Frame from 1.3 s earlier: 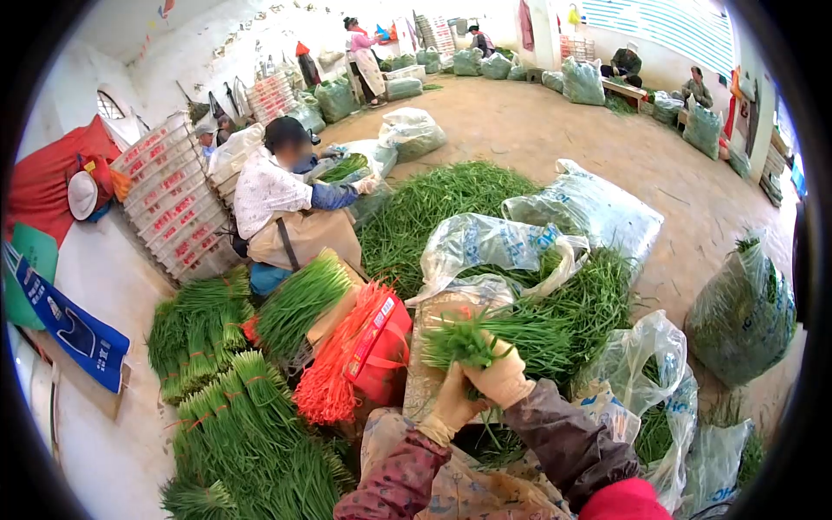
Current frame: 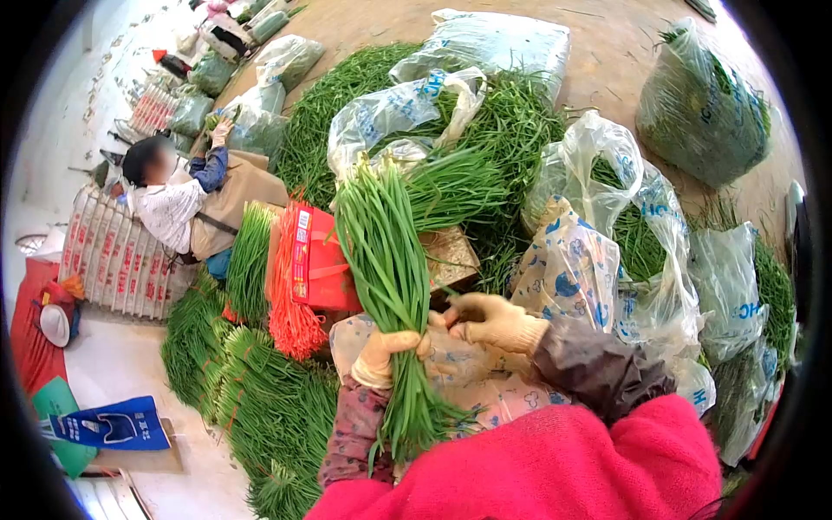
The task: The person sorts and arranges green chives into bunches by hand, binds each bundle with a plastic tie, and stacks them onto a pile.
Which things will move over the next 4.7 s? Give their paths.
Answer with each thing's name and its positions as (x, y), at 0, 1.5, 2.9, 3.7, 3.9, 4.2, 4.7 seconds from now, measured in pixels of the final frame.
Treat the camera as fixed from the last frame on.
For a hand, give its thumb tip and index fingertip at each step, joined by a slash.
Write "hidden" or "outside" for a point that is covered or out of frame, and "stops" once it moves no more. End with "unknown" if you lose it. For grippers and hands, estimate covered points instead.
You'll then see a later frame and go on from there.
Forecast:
bunch of green chives: (390, 279) (402, 342) (421, 376) (417, 384) (427, 381) (434, 386) (436, 387)
single chive leaf: hidden hidden hidden hidden (439, 261) (459, 300) hidden
left hand: (413, 338)/(433, 316) (396, 417)/(387, 381) (391, 432)/(387, 394) (391, 437)/(387, 398) (385, 445)/(391, 403) (386, 447)/(396, 407) (383, 444)/(398, 405)
right hand: (450, 344)/(435, 328) (436, 331)/(440, 310) (464, 330)/(463, 326) (424, 341)/(418, 322) (446, 287)/(448, 286) (478, 300)/(480, 283) (499, 270)/(503, 259)

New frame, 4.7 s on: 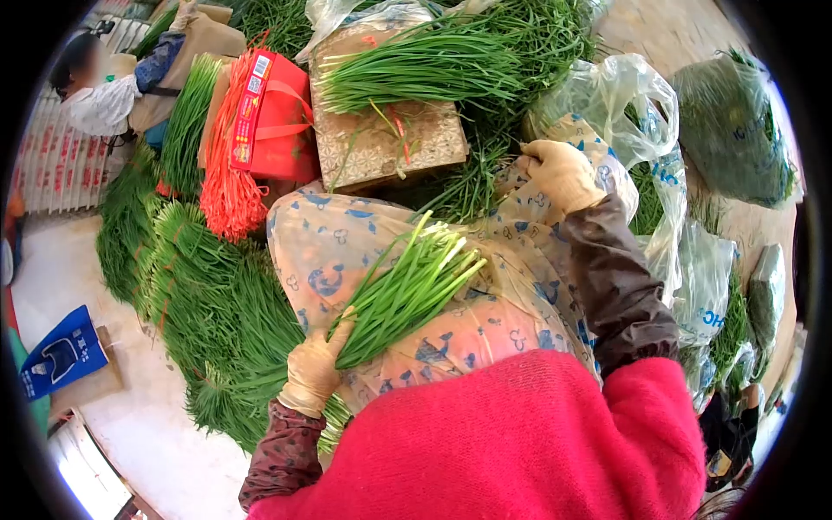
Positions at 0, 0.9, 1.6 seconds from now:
right hand: (511, 169)/(514, 158) (537, 155)/(543, 149) (446, 275)/(455, 254)

